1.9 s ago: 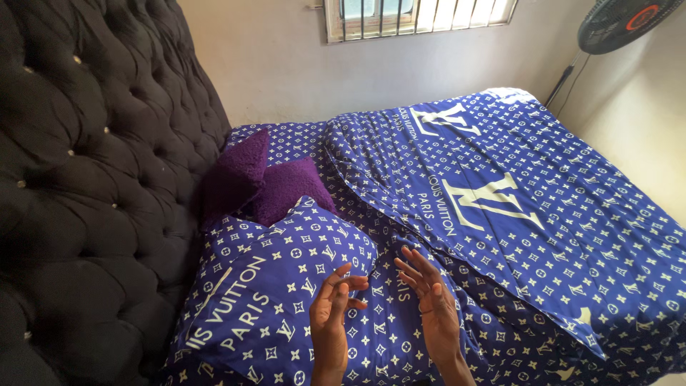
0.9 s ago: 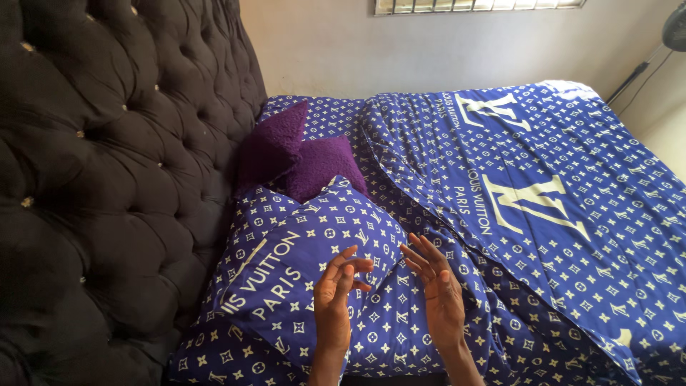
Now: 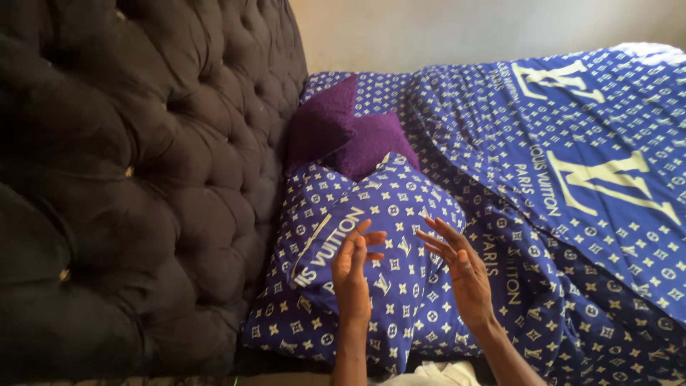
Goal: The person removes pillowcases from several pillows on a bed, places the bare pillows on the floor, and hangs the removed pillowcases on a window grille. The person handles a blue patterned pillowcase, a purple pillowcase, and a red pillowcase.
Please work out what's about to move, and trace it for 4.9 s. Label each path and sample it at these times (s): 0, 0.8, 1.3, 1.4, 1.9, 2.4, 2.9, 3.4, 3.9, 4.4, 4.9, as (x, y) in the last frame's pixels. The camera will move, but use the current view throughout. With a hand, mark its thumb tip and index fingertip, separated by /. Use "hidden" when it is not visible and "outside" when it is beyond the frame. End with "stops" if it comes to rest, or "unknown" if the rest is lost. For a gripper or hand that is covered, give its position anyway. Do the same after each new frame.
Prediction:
blue patterned pillowcase: (377, 241) (390, 235) (428, 220) (441, 217) (523, 228) (519, 246) (498, 188) (501, 205) (474, 209) (467, 185) (514, 214)
left hand: (361, 237)/(371, 221) (329, 246)/(323, 250) (397, 197)/(405, 197) (421, 190)/(427, 192) (475, 189)/(481, 194) (454, 187)/(436, 197) (521, 152)/(499, 142) (572, 251)/(573, 246) (512, 246)/(510, 235) (469, 155)/(456, 139) (440, 156)/(436, 151)
right hand: (464, 250)/(436, 220) (371, 284)/(364, 268) (439, 280)/(459, 235) (464, 268)/(487, 224) (593, 239)/(592, 227) (611, 285)/(611, 276) (598, 270)/(592, 267) (656, 214)/(622, 177) (555, 255)/(558, 225) (578, 244)/(580, 236) (642, 176)/(636, 166)

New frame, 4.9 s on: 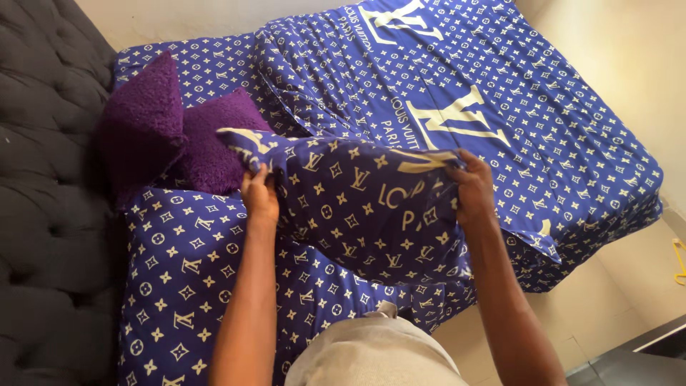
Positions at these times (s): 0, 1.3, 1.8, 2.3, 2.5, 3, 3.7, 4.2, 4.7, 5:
blue patterned pillowcase: (362, 204) (369, 209) (362, 227) (351, 247) (351, 225) (334, 225) (358, 217) (373, 225) (364, 250) (363, 259)
beige pillow: hidden (378, 139) (372, 183) (371, 205) (383, 180) (375, 152) (382, 157) (388, 159) (368, 187) (345, 196)
left hand: (262, 162)/(259, 155) (241, 119)/(254, 110) (289, 146)/(283, 128) (361, 224)/(352, 211) (363, 181)/(362, 183) (324, 124)/(332, 123) (347, 166)/(328, 131) (279, 202)/(274, 197) (254, 178)/(255, 162) (389, 217)/(395, 142)
right hand: (445, 163)/(439, 153) (490, 176)/(476, 165) (438, 181)/(429, 173) (431, 179)/(420, 175) (432, 187)/(422, 174) (401, 218)/(398, 200) (416, 172)/(409, 163) (468, 145)/(463, 133) (449, 173)/(436, 157) (431, 186)/(411, 167)

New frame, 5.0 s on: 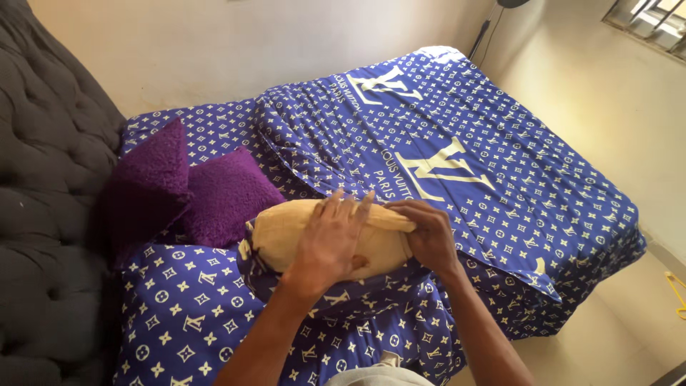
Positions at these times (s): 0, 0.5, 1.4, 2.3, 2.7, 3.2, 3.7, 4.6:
blue patterned pillowcase: (354, 298) (358, 274) (327, 287) (325, 236) (331, 236) (353, 260) (307, 262) (326, 282)
beige pillow: (332, 238) (340, 215) (279, 186) (273, 197) (267, 200) (280, 231) (263, 196) (244, 195)
left hand: (374, 255)/(372, 187) (324, 209)/(333, 201) (234, 174)/(235, 168) (260, 185)/(255, 182) (254, 188)/(250, 190) (245, 182)/(240, 181) (249, 184)/(252, 164) (196, 176)/(195, 163)
right hand: (409, 224)/(390, 207) (429, 254)/(437, 221) (415, 315)/(419, 309) (331, 283)/(332, 277) (334, 291)/(335, 286) (386, 315)/(384, 309) (374, 244)/(379, 223) (410, 254)/(407, 250)

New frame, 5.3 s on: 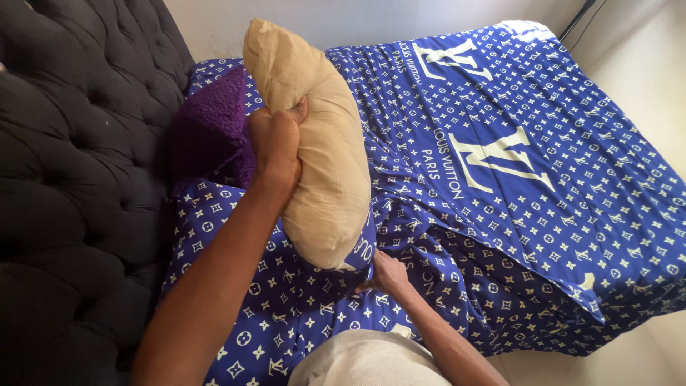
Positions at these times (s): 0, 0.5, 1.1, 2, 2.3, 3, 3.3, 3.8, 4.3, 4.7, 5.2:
blue patterned pillowcase: (352, 268) (383, 237) (393, 249) hidden hidden (364, 219) stops
beige pillow: (322, 155) (319, 160) (246, 151) (355, 228) (408, 274) (565, 370) outside outside outside outside outside
left hand: (307, 99)/(306, 93) (279, 97)/(278, 94) (151, 17)/(166, 23) (288, 165)/(298, 176) (349, 237)/(357, 252) (523, 321)/(520, 334) (614, 338)/(603, 351) outside outside outside outside
right hand: (359, 290)/(367, 251) (397, 266)/(401, 257) (415, 293)/(421, 292) (475, 296)/(455, 284) (534, 368)/(512, 346) outside outside outside outside outside outside

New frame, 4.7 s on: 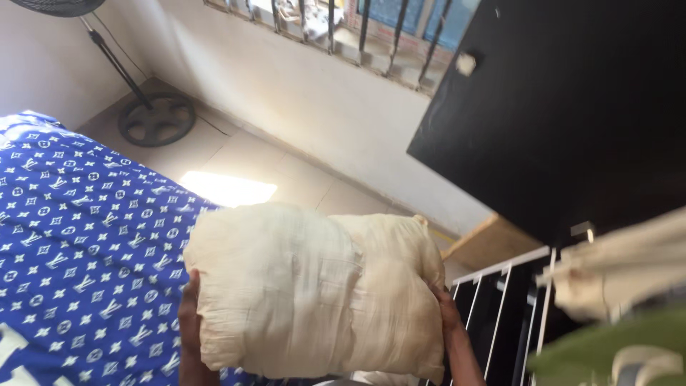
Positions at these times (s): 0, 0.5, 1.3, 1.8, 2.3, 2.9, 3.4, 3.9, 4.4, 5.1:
beige pillow: (316, 292) (327, 213) (272, 82) (270, 113) (281, 124) (289, 125) stops
left hand: (188, 275)/(225, 264) (248, 191)/(255, 195) (257, 86)/(269, 73) (257, 101)/(266, 101) (272, 110)/(280, 112) (279, 122)/(281, 112) (284, 115)/(285, 117) (261, 116)/(258, 116) (231, 157)/(218, 160) outside
right hand: (425, 282)/(410, 275) (406, 191)/(395, 193) (301, 101)/(313, 69) (298, 111)/(294, 106) (304, 124)/(303, 119) (312, 129)/(315, 128) (298, 107)/(301, 103) (294, 83)/(291, 82) (258, 123)/(242, 113) outside

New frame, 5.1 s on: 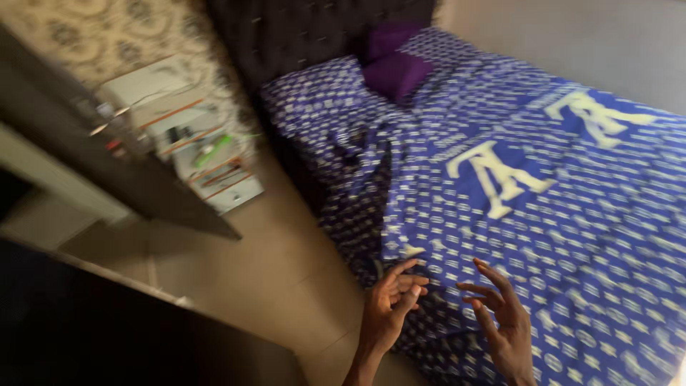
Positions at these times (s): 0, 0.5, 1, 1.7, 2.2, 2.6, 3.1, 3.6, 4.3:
blue patterned pillowcase: (364, 148) (364, 148) (364, 148) (364, 148) (379, 159) (374, 148) (375, 153) (400, 186) (441, 285)
left hand: (418, 286)/(415, 260) (312, 215)/(316, 206) (299, 140)/(308, 141) (318, 115)/(325, 122) (336, 136)/(343, 143) (333, 129)/(335, 128) (330, 88)/(335, 81) (344, 104)/(357, 95) (370, 160)/(391, 171)
right hand: (472, 301)/(480, 270) (347, 222)/(347, 205) (318, 143)/(321, 134) (326, 117)/(331, 115) (338, 149)/(343, 151) (328, 113)/(334, 116) (346, 112)/(354, 112) (368, 144)/(369, 144) (443, 292)/(444, 263)

